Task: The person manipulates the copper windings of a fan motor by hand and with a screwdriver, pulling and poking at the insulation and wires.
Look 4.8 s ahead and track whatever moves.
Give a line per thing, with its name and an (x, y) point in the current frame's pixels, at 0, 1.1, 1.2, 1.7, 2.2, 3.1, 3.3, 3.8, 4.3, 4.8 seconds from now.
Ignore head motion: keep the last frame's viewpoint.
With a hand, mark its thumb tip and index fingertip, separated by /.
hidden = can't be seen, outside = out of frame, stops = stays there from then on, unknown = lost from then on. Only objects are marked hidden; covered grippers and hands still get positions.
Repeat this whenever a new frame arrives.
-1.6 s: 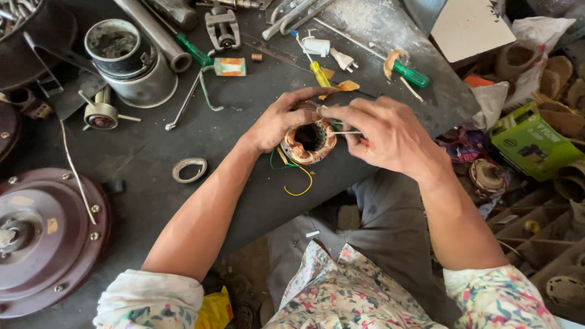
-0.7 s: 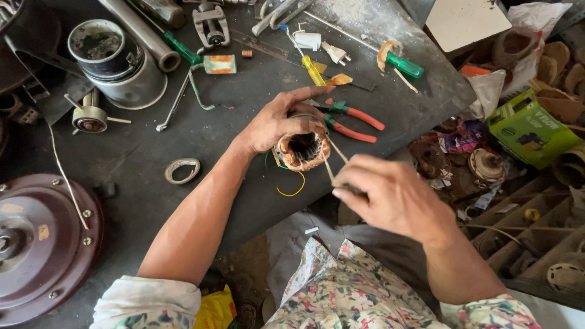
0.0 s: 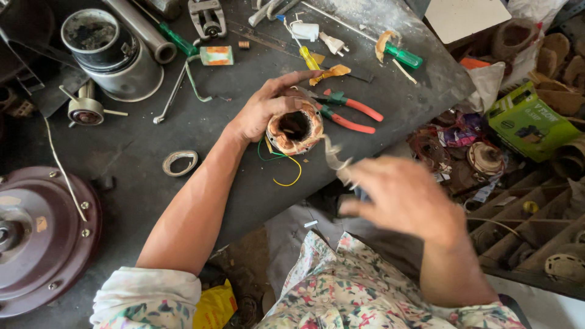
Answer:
white lacing string: (335, 159) (301, 124) (303, 122) (304, 121) (308, 117) (327, 131) (328, 122) (331, 113) (333, 123) (339, 134)
left hand: (297, 105)/(319, 75) (296, 113)/(321, 77) (297, 111)/(322, 76) (303, 109)/(321, 77) (305, 111)/(321, 74) (306, 115)/(321, 68) (302, 103)/(305, 48) (304, 104)/(298, 43) (300, 104)/(296, 46) (299, 102)/(295, 47)
right hand: (344, 207)/(344, 173) (318, 143)/(329, 116) (317, 148)/(319, 124) (325, 126)/(316, 106) (323, 140)/(316, 133) (337, 132)/(328, 115) (339, 123)/(331, 88) (341, 105)/(337, 104) (349, 128)/(347, 128) (364, 147)/(358, 151)

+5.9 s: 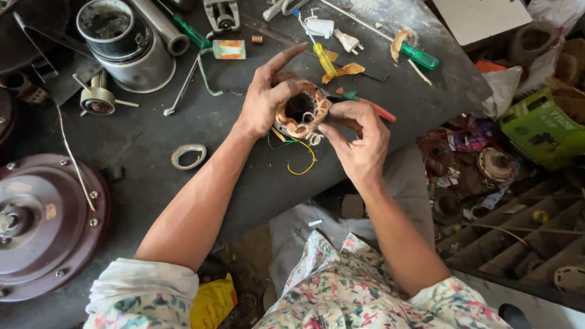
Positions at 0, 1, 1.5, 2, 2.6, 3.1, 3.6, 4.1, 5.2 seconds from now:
copper-wound fan motor stator: (301, 109) (301, 109) (304, 111) (308, 113) (313, 116) (312, 115) (297, 100) (295, 97) (301, 101)
white lacing string: (314, 135) (322, 116) (329, 123) (334, 127) (341, 146) (364, 145) (325, 153) (311, 108) (318, 112)
left hand: (297, 89)/(303, 46) (296, 88)/(301, 48) (301, 93)/(300, 45) (311, 98)/(305, 46) (315, 104)/(311, 45) (314, 101)/(312, 43) (287, 72)/(291, 42) (281, 72)/(289, 44) (291, 78)/(290, 47)
right hand: (321, 125)/(338, 108) (331, 121)/(334, 96) (329, 126)/(332, 92) (346, 133)/(347, 129) (352, 167)/(358, 169) (394, 174)/(387, 179) (330, 236)/(317, 195) (319, 114)/(321, 101) (325, 112)/(328, 109)

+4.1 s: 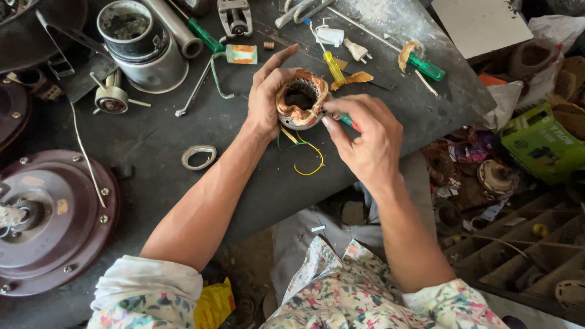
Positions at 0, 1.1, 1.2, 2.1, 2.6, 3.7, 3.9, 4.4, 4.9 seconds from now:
copper-wound fan motor stator: (302, 101) (308, 105) (309, 105) (313, 107) stops
white lacing string: (319, 112) (326, 116) (327, 115) (321, 137) (330, 126) (331, 152) (330, 154) (370, 133) (341, 117)
left hand: (289, 76)/(298, 48) (299, 82)/(298, 52) (300, 83)/(299, 52) (306, 84)/(301, 49) (314, 88)/(301, 45) (321, 94)/(312, 47) (318, 89)/(309, 46) (313, 86)/(304, 45) (312, 87)/(305, 47)
right hand: (327, 119)/(330, 106) (332, 117)/(336, 113) (334, 117)/(338, 115) (335, 128)/(339, 122) (337, 140)/(340, 130) (333, 173)/(339, 172) (329, 185)/(330, 181) (419, 161)/(409, 141) (328, 140)/(327, 131)

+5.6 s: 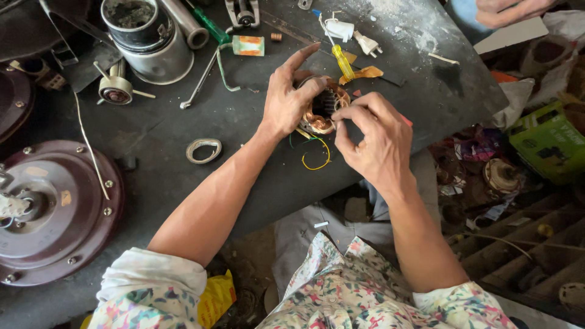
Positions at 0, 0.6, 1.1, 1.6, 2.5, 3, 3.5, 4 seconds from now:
copper-wound fan motor stator: (324, 105) (324, 104) (325, 105) (325, 105) (330, 116) (326, 114) (326, 117) (323, 111)
white lacing string: (334, 121) (353, 130) (420, 145) (553, 192) hidden hidden hidden hidden
left hand: (322, 84)/(316, 45) (321, 80)/(313, 43) (320, 84)/(314, 46) (322, 83)/(318, 47) (322, 74)/(330, 49) (332, 88)/(327, 42) (331, 108)/(334, 72) (333, 98)/(332, 59)
right hand: (341, 122)/(340, 116) (361, 136)/(365, 130) (526, 167)/(511, 173) outside (379, 144)/(383, 129) (316, 139)/(327, 127) (308, 146)/(317, 136) (309, 142)/(324, 115)

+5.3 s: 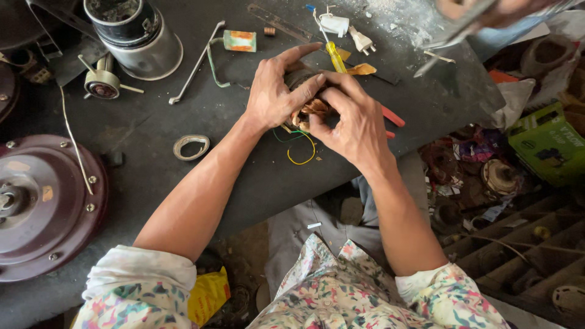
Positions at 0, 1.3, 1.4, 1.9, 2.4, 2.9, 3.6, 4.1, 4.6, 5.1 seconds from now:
copper-wound fan motor stator: (311, 101) (309, 103) (309, 104) (312, 99) (307, 99) (311, 109) (307, 108) (309, 113) (309, 115) (323, 130)
left hand: (321, 81)/(316, 43) (320, 79)/(314, 42) (319, 78)/(314, 43) (316, 63)/(313, 42) (308, 58)/(311, 42) (314, 70)/(315, 44) (307, 72)/(317, 53) (318, 98)/(316, 45) (311, 139)/(319, 56) (292, 151)/(321, 58)
right hand: (313, 112)/(318, 91) (318, 126)/(319, 109) (315, 130)/(317, 105) (311, 127)/(313, 109) (308, 104)/(316, 91) (314, 136)/(321, 122) (296, 169)/(302, 130) (325, 139)/(330, 124) (332, 127)/(333, 115) (333, 137)/(341, 119)

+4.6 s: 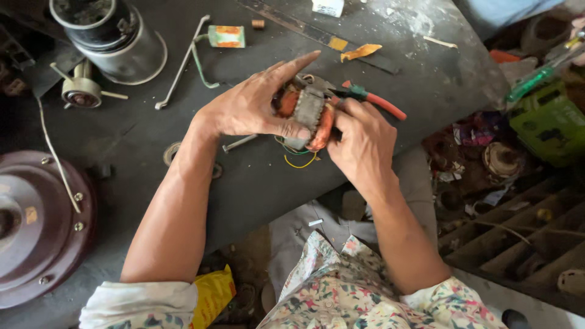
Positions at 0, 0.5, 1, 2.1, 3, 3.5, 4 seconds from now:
copper-wound fan motor stator: (304, 113) (320, 129) (315, 134) (285, 99) (289, 95) (305, 108) (321, 109)
left hand: (308, 140)/(313, 50) (288, 154)/(315, 53) (297, 121)/(321, 97) (277, 132)/(290, 32) (284, 129)/(298, 27) (297, 140)/(315, 35) (314, 140)/(333, 46)
right hand: (329, 125)/(330, 112) (331, 135)/(338, 116) (327, 127)/(335, 118) (306, 105)/(309, 97) (325, 105)/(324, 93) (329, 112)/(332, 99) (335, 117)/(336, 97)

